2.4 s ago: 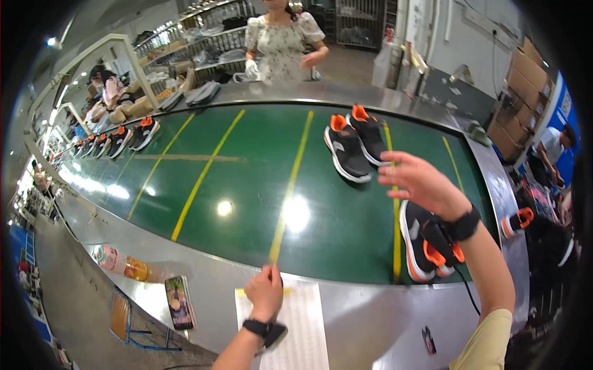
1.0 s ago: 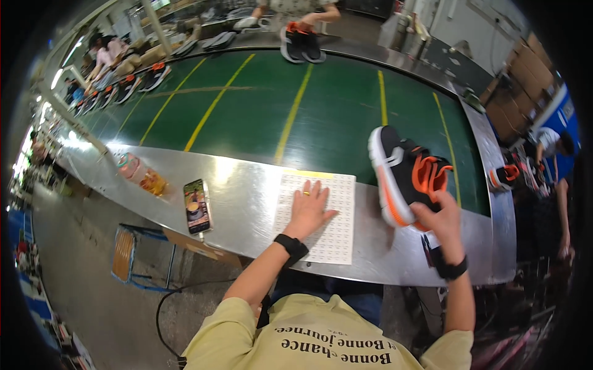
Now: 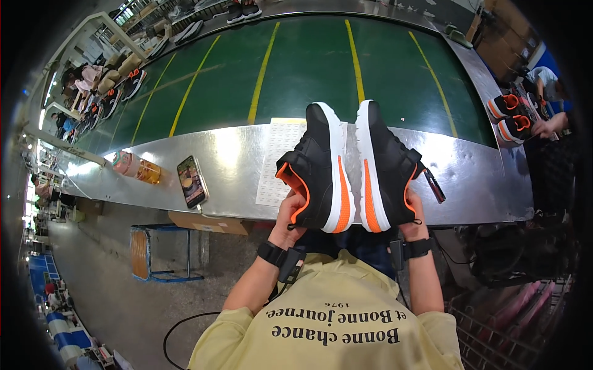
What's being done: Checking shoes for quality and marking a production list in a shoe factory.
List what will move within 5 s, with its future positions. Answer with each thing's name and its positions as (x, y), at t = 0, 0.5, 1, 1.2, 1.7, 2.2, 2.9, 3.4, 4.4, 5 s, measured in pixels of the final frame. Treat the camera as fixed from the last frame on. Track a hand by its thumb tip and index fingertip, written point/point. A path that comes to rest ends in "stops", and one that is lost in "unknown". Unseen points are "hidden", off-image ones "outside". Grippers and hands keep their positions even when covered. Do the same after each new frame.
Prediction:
black and orange sneaker: (318, 171) (308, 170) (318, 175) (316, 175) (311, 174) (313, 176) (325, 180) (322, 182) (319, 164) (324, 176)
black and orange sneaker: (385, 168) (387, 177) (387, 175) (387, 175) (387, 175) (387, 175) (387, 175) (387, 175) (387, 175) (387, 188)
black and red thread snips: (434, 185) (434, 185) (434, 185) (430, 183) (414, 203) (408, 203) (346, 197) (430, 174) (458, 187) (458, 187)
left hand: (304, 203)/(308, 184) (287, 189)/(297, 180) (299, 195)/(306, 188) (297, 197)/(300, 189) (292, 199)/(297, 192) (294, 200)/(298, 192) (307, 217)/(314, 192) (303, 216)/(307, 194) (325, 203)/(310, 175) (302, 179)/(291, 173)
right hand: (395, 197)/(390, 182) (389, 195)/(379, 183) (405, 195)/(413, 182) (428, 193)/(438, 180) (412, 205)/(414, 197) (409, 205)/(410, 200) (346, 208)/(351, 188) (426, 184)/(428, 177) (352, 249)/(347, 241) (406, 186)/(398, 180)

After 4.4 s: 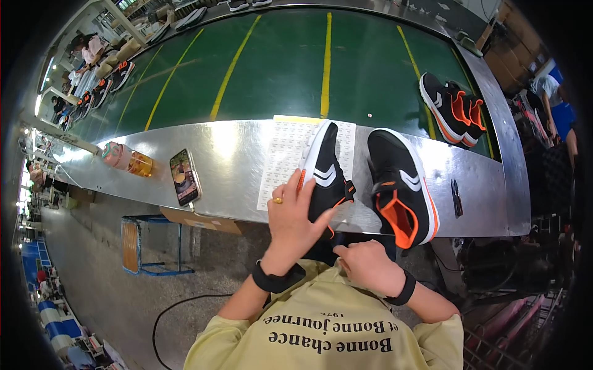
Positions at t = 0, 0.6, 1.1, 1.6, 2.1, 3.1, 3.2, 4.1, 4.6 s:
black and orange sneaker: (323, 176) (330, 185) (371, 183) (372, 198) (389, 176) (243, 337) stops
black and orange sneaker: (402, 187) (388, 197) (393, 185) (401, 203) (415, 183) (417, 174) stops
white sticker sheet with yellow edge: (298, 165) (298, 165) (298, 165) (298, 165) (298, 165) (293, 214) (297, 217) (309, 231) (311, 237)
left hand: (324, 209)/(309, 179) (300, 182)/(288, 174) (295, 167)/(324, 163) (312, 203)/(334, 196) (356, 176)/(356, 164) (300, 142)/(303, 139) (307, 144)/(311, 139) (329, 174)/(330, 173) (336, 183)/(335, 182)
right hand: (349, 258)/(344, 249) (408, 196)/(399, 188) (413, 188)/(396, 180) (412, 226)/(397, 216) (429, 194)/(428, 183) (335, 152)/(322, 140) (335, 151)/(323, 140) (346, 189)/(345, 184) (353, 202)/(351, 190)

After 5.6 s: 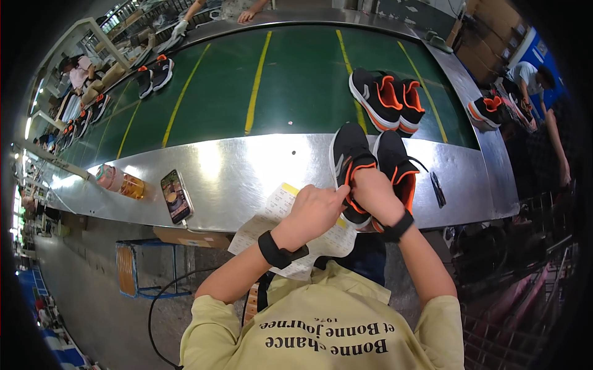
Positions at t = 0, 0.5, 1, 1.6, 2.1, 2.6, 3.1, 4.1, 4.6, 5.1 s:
black and orange sneaker: (352, 166) (357, 162) (355, 163) (359, 172) (354, 169) (315, 32) (247, 15) stops
black and orange sneaker: (397, 171) (397, 171) (397, 171) (397, 171) (397, 165) (296, 64) (229, 20) stops
black and orange sneaker: (375, 99) (375, 99) (375, 99) (375, 99) (375, 99) (375, 99) (375, 99) (329, 172) (317, 170) (311, 193)
black and orange sneaker: (407, 105) (407, 105) (407, 105) (407, 105) (407, 105) (407, 105) (407, 105) (369, 159) (367, 173) (378, 188)
white sticker sheet with yellow edge: (292, 236) (290, 231) (292, 234) (287, 235) (279, 196) (292, 205) (289, 206) (274, 182) (274, 172) (274, 172)
left hand: (342, 210)/(344, 192) (321, 212)/(340, 198) (319, 214)/(342, 196) (307, 208)/(323, 193) (256, 142)/(257, 138) (264, 154)/(264, 146) (260, 150)/(262, 145) (294, 134)/(287, 128) (309, 191)/(305, 171) (305, 226)/(311, 209)
right hand: (356, 186)/(357, 185) (354, 198)/(354, 199) (348, 194)/(353, 195) (375, 179)/(371, 176) (365, 214)/(372, 192) (311, 28)/(306, 29) (344, 81)/(339, 71) (343, 219)/(358, 204) (382, 194)/(388, 173) (392, 214)/(376, 203)

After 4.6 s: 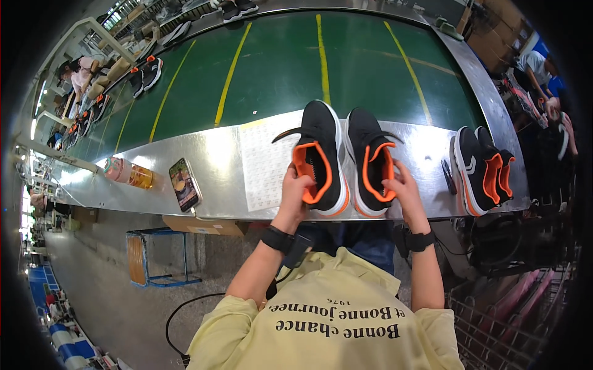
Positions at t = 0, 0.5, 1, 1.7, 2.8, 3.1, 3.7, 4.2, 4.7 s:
black and orange sneaker: (321, 159) (314, 182) (317, 177) (332, 175) (363, 189) (365, 190) (368, 191) (371, 192) (375, 193)
black and orange sneaker: (370, 163) (380, 179) (384, 177) (399, 202) stops
black and red thread snips: (448, 177) (448, 177) (448, 177) (448, 177) (404, 185) (401, 183) (403, 187) (410, 182) (409, 191)
left hand: (312, 180)/(309, 160) (307, 215)/(314, 198) (304, 208)/(314, 193) (309, 217)/(312, 188) (326, 226)/(330, 183) (324, 226)/(332, 185) (325, 225)/(335, 186) unknown
right hand: (385, 183)/(392, 162) (396, 205)/(379, 193) (394, 208)/(383, 189) (439, 174)/(445, 167) (402, 191)/(407, 182) (398, 189)/(404, 179) (397, 191)/(400, 185) (399, 189)/(402, 185) (401, 194)/(407, 185)

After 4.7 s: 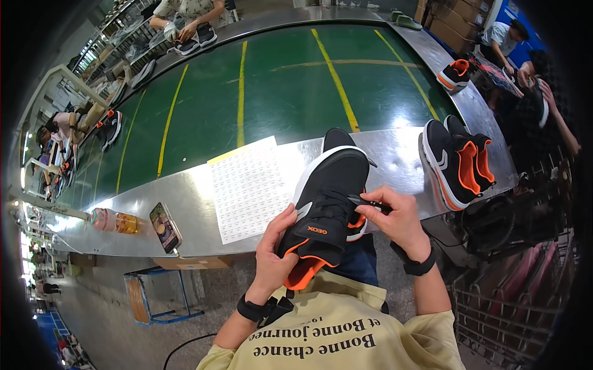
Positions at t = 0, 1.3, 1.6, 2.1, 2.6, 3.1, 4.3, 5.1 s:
black and orange sneaker: (326, 216) (296, 202) (278, 192) (298, 184) (298, 184) (298, 184) (304, 184) (303, 179)
white sticker sheet with yellow edge: (250, 190) (250, 190) (250, 190) (260, 187) (258, 203) (232, 256) (234, 195) (234, 195)
black and red thread snips: (369, 203) (398, 171) (384, 172) (389, 179) (395, 187) stops
left hand: (295, 251)/(295, 211) (287, 240)/(277, 203) (283, 212)/(268, 190) (260, 155)/(244, 141) (239, 166)/(234, 160) (217, 191)/(218, 194) (311, 196)/(287, 161) (295, 202)/(281, 175)
right hand: (361, 208)/(367, 197) (396, 174)/(403, 171) (387, 179)/(392, 169) (353, 207)/(354, 190) (339, 220)/(332, 204) (257, 175)/(243, 169) (325, 192)/(326, 191) (307, 200)/(312, 195)

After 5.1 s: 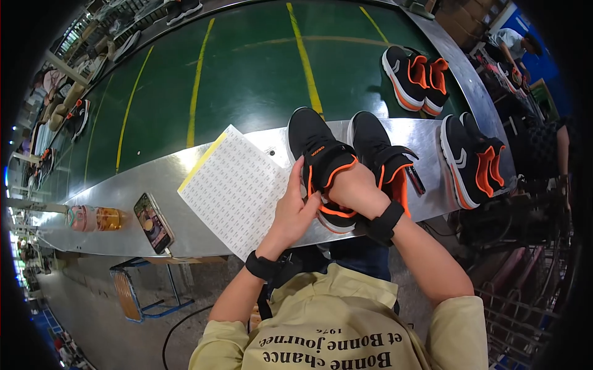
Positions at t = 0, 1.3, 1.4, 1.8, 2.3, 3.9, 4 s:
black and orange sneaker: (322, 166) (315, 20) (315, 9) (308, 5) stops
black and orange sneaker: (381, 162) (303, 55) (299, 36) (260, 12) stops
black and orange sneaker: (404, 79) (404, 79) (404, 79) (404, 79) (393, 74) (299, 195) (303, 194)
black and orange sneaker: (433, 85) (433, 85) (433, 85) (433, 85) (419, 84) (368, 178) (370, 177)
left hand: (315, 194)/(298, 161) (293, 237)/(286, 220) (296, 239)/(289, 223) (293, 242)/(286, 224) (290, 232)/(288, 215) (275, 221)/(288, 205) (275, 221)/(287, 206)
right hand: (326, 190)/(330, 184) (314, 13)/(315, 19) outside/(307, 1) (330, 27)/(333, 24) (396, 95)/(405, 91) (383, 214)/(376, 190) (385, 214)/(377, 189)

